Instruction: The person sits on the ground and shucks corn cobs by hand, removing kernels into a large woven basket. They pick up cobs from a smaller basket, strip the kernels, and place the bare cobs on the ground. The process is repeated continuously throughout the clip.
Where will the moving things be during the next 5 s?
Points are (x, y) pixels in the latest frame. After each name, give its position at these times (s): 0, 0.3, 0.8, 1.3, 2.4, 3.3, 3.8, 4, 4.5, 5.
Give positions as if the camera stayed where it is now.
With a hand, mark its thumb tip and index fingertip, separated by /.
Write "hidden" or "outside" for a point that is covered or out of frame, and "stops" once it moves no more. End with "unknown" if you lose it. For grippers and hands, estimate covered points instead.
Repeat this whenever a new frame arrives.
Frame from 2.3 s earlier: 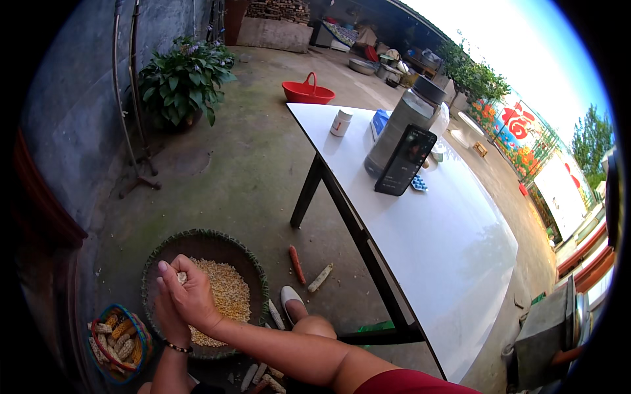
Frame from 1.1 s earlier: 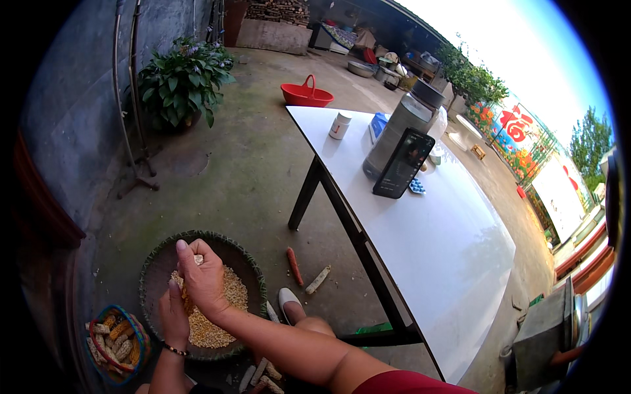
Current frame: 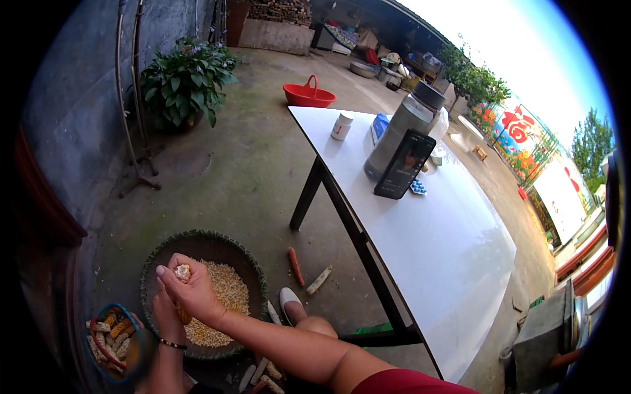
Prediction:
partly shelled yellow corn cob: (183, 294) (196, 278) (193, 286) (201, 277) (199, 276) (194, 279) (190, 284) (189, 287) (187, 290) (177, 289)
left hand: (158, 277)/(181, 291) (166, 279)/(179, 297) (169, 279)/(182, 302) (179, 283)/(183, 305) (174, 280)/(181, 305) (183, 285)/(190, 300) (172, 281)/(191, 286) (170, 279)/(188, 285) (167, 278)/(187, 280) (176, 280)/(182, 283)
right hand: (159, 267)/(172, 281) (188, 235)/(194, 252) (178, 248)/(189, 264) (195, 232)/(202, 250) (194, 231)/(201, 247) (182, 244)/(190, 260) (175, 251)/(184, 266) (173, 253)/(182, 268) (167, 261)/(179, 275) (158, 271)/(172, 278)

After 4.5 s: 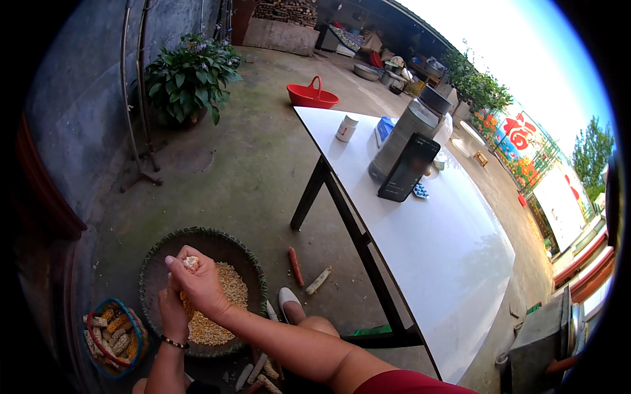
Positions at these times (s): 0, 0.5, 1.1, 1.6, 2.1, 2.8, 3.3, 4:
partly shelled yellow corn cob: (188, 287) (178, 286) (176, 290) (173, 295) (170, 305) (171, 300) (187, 277) (180, 283)
left hand: (168, 274)/(188, 277) (177, 277)/(182, 280) (182, 284)/(184, 287) (180, 288)/(183, 289) (180, 285)/(184, 285) (166, 283)/(174, 288) (176, 278)/(187, 288) (186, 283)/(182, 280)
right hand: (169, 258)/(180, 272) (160, 267)/(174, 275) (158, 272)/(172, 285) (155, 277)/(170, 288) (151, 290)/(167, 298) (151, 286)/(167, 293) (169, 253)/(182, 270) (159, 264)/(177, 278)

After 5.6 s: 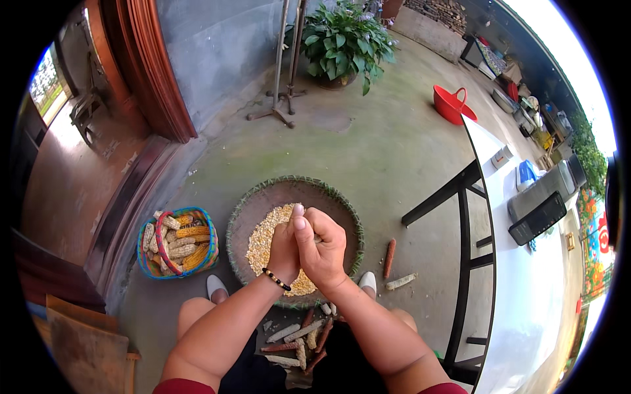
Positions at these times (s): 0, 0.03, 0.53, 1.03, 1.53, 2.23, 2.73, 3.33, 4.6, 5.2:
partly shelled yellow corn cob: (312, 244) (312, 244) (333, 236) (319, 253) (342, 235) (331, 242) (332, 243) (336, 242) (338, 235) (337, 230)
left hand: (293, 204)/(307, 233) (288, 200)/(306, 230) (325, 221)/(317, 245) (315, 214)/(316, 244) (337, 230)/(327, 244) (327, 225)/(326, 247) (328, 226)/(329, 246) (328, 231)/(325, 253) (321, 230)/(324, 252) (314, 223)/(321, 244)
right hand: (294, 218)/(306, 236) (296, 217)/(307, 236) (368, 188)/(355, 212) (340, 199)/(332, 229) (377, 187)/(364, 207) (356, 189)/(347, 212) (354, 190)/(347, 213) (366, 187)/(359, 211) (356, 185)/(352, 203) (350, 184)/(350, 203)

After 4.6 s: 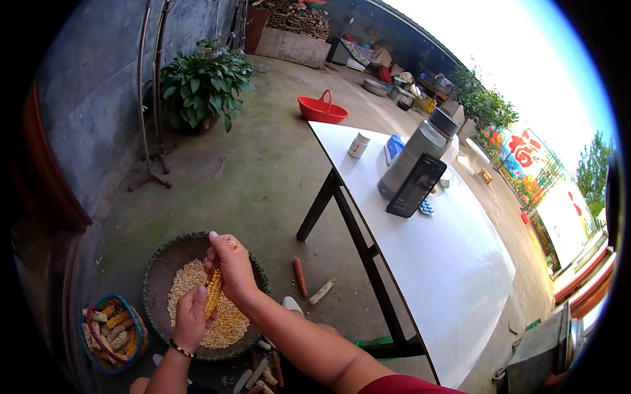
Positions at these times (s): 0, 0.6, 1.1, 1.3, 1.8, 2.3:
right hand: (211, 234)/(215, 251) (206, 236)/(213, 252) (203, 237)/(212, 253) (211, 232)/(219, 249) (209, 233)/(217, 248) (222, 230)/(228, 245)

